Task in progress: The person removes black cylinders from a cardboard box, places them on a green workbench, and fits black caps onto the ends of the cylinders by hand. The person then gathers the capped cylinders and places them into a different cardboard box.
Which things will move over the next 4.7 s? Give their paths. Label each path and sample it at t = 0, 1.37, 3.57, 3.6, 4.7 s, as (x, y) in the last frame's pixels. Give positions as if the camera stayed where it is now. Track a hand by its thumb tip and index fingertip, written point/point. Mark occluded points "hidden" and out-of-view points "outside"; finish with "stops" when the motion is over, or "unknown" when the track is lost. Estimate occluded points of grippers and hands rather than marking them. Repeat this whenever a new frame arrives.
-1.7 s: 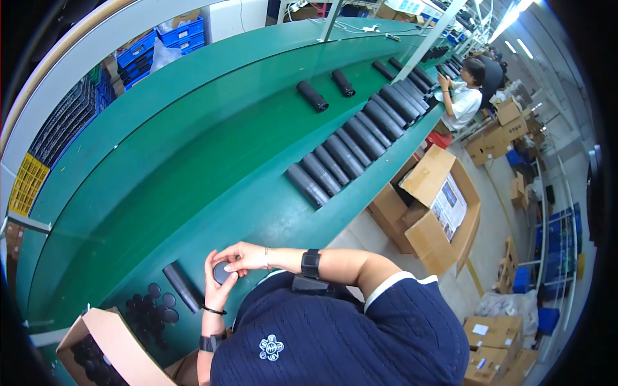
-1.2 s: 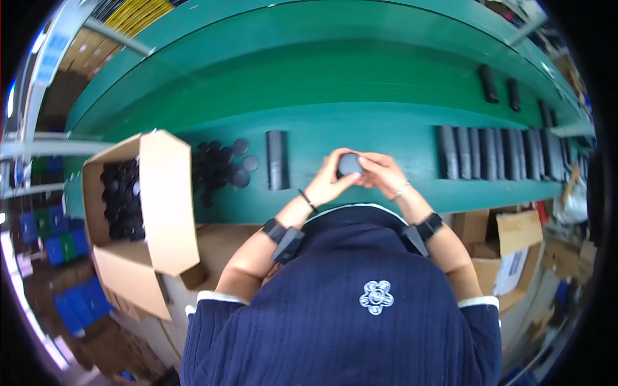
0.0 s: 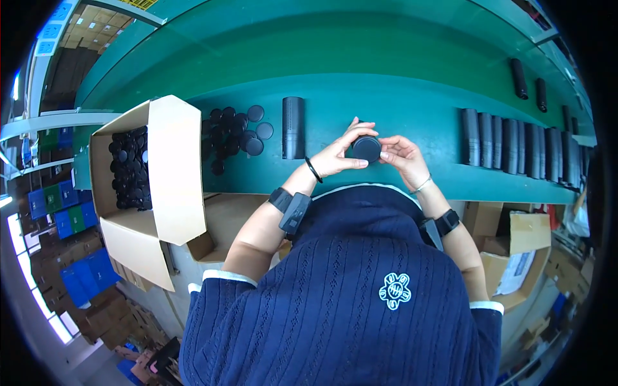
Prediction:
black cylinder: (363, 151) (363, 127) (470, 56) stops
black cylinder: (293, 127) (293, 127) (352, 124) (352, 125) (352, 155)
round black cap: (366, 149) (369, 122) hidden hidden hidden
round black cap: hidden hidden (351, 111) (351, 111) (373, 128)
left hand: (369, 168)/(374, 133) (375, 141)/(370, 110) (351, 109)/(352, 98) (350, 110)/(351, 97) (378, 146)/(373, 125)
right hand: (383, 153)/(380, 141) (368, 139)/(374, 108) (364, 108)/(355, 98) (363, 107)/(354, 97) (384, 129)/(373, 115)

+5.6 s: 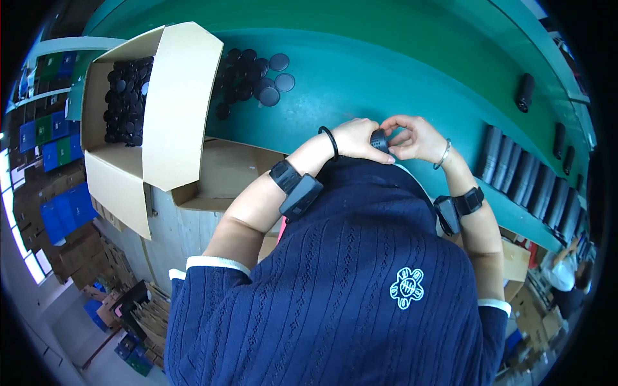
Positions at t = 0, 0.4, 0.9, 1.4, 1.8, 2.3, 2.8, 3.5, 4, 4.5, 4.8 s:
black cylinder: (372, 144) (367, 146) (364, 143) (312, 140) (297, 125) (356, 121) (414, 134) (398, 120) (396, 115) (399, 122) (395, 121)
round black cap: (384, 141) (379, 143) (376, 135) (300, 54) hidden hidden hidden hidden hidden hidden hidden
round black cap: (279, 62) (279, 62) (279, 62) (298, 60) (313, 59) (429, 98) (474, 145) (463, 128) (447, 132) (410, 117) (412, 116)
left hand: (391, 164)/(375, 145) (383, 167)/(369, 146) (377, 160)/(360, 146) (330, 152)/(316, 132) (311, 125)/(304, 106) (371, 133)/(368, 96) (419, 155)/(430, 116) (413, 121)/(413, 92) (400, 133)/(402, 98) (413, 146)/(412, 106) (419, 141)/(416, 112)
right hand: (397, 153)/(382, 130) (386, 155)/(377, 134) (381, 139)/(368, 128) (304, 63)/(297, 52) (332, 65)/(315, 52) (451, 106)/(424, 80) (481, 138)/(461, 115) (467, 136)/(454, 105) (454, 143)/(440, 113) (418, 138)/(414, 106) (417, 139)/(417, 108)

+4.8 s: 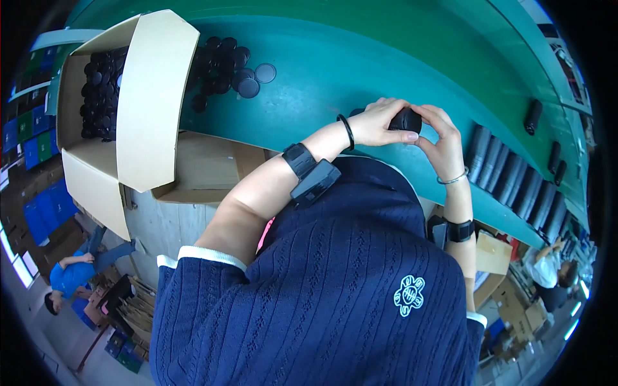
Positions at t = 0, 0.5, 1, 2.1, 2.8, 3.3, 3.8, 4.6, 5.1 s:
black cylinder: (391, 120) (393, 121) (387, 124) (499, 75) (514, 88) (514, 88) hidden hidden hidden
round black cap: (415, 121) (416, 121) (403, 130) hidden hidden hidden hidden hidden hidden
newspaper sheet: (468, 286) (468, 286) (468, 286) (468, 286) (468, 286) (467, 290) (461, 282) (284, 309) (248, 302)
left hand: (416, 142)/(412, 111) (413, 137)/(410, 108) (404, 140)/(407, 105) (353, 75)/(359, 77) (451, 152)/(448, 152) (468, 241)/(466, 239) (471, 254)/(469, 253) (433, 310)/(432, 309) (359, 337)/(357, 335)
right hand: (413, 140)/(415, 109) (413, 141)/(414, 110) (408, 127)/(401, 112) (486, 86)/(504, 87) (476, 244)/(480, 226) (443, 285)/(441, 285) (443, 269)/(443, 268) (272, 268)/(278, 266) (230, 286)/(226, 281)

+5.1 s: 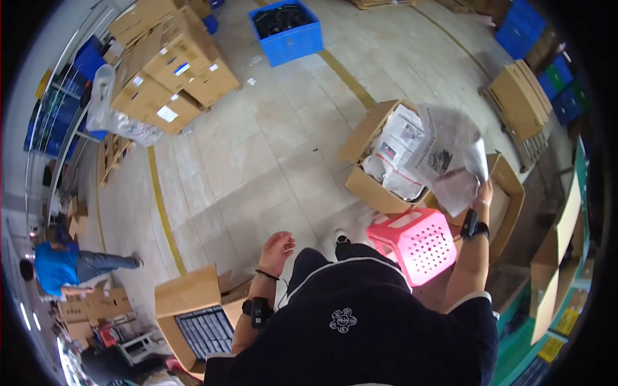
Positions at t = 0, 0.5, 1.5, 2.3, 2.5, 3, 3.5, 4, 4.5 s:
newspaper sheet: (450, 157) (442, 120) (418, 153) (412, 153) (410, 152) (314, 315) stops
left hand: (286, 237)/(289, 235) (287, 175)/(287, 177) (315, 189)/(316, 187) (305, 201)/(304, 200) (306, 202)/(304, 200) (310, 217)/(309, 215) (286, 280)/(284, 277) (237, 340)/(238, 336) (242, 316)/(247, 315)
right hand: (482, 177)/(482, 172) (430, 163)/(428, 150) (402, 160)/(412, 149) (390, 184)/(396, 167) (385, 178)/(397, 166) (377, 168)/(378, 159) (306, 206)/(297, 202) (233, 291)/(230, 296) (205, 315)/(205, 314)

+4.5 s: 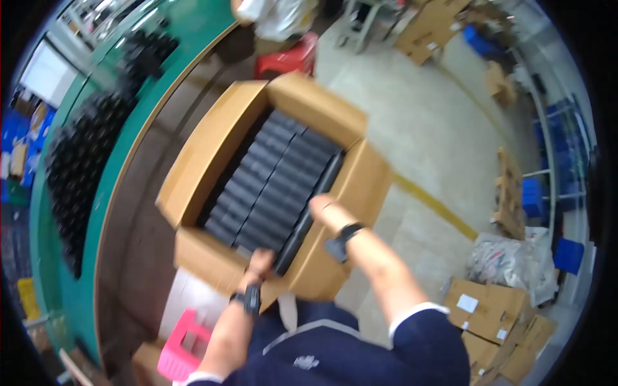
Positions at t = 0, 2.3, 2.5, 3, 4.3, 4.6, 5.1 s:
left hand: (265, 258)/(262, 259) (286, 267)/(282, 259) (290, 263)/(285, 259) (285, 242)/(275, 253) (257, 235)/(246, 242) (258, 225)/(248, 234) (263, 224)/(254, 234)
right hand: (305, 209)/(307, 206) (268, 206)/(271, 203) (302, 249)/(308, 240) (323, 199)/(323, 191) (289, 191)/(292, 171) (283, 185)/(291, 172) (262, 196)/(252, 177)

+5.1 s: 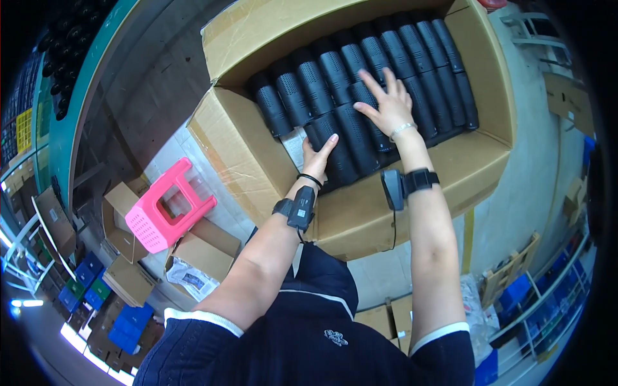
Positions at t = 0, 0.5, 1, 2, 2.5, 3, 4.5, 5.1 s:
bunch of black cylinders: (355, 133) (356, 136) (360, 137) (371, 143) (375, 148) (369, 160) (63, 200) (48, 164)
left hand: (335, 137)/(311, 135) (329, 135)/(316, 135) (328, 135)/(326, 129) (331, 135)/(341, 133) (333, 135)/(345, 132) (318, 143)/(337, 142) (59, 210)/(64, 197) (43, 170)/(48, 162)
right hand: (359, 103)/(364, 72) (394, 108)/(412, 103) (394, 110)/(406, 107) (419, 118)/(400, 103) (409, 116)/(392, 125) (412, 123)/(391, 133) (43, 170)/(57, 173) (37, 141)/(47, 145)

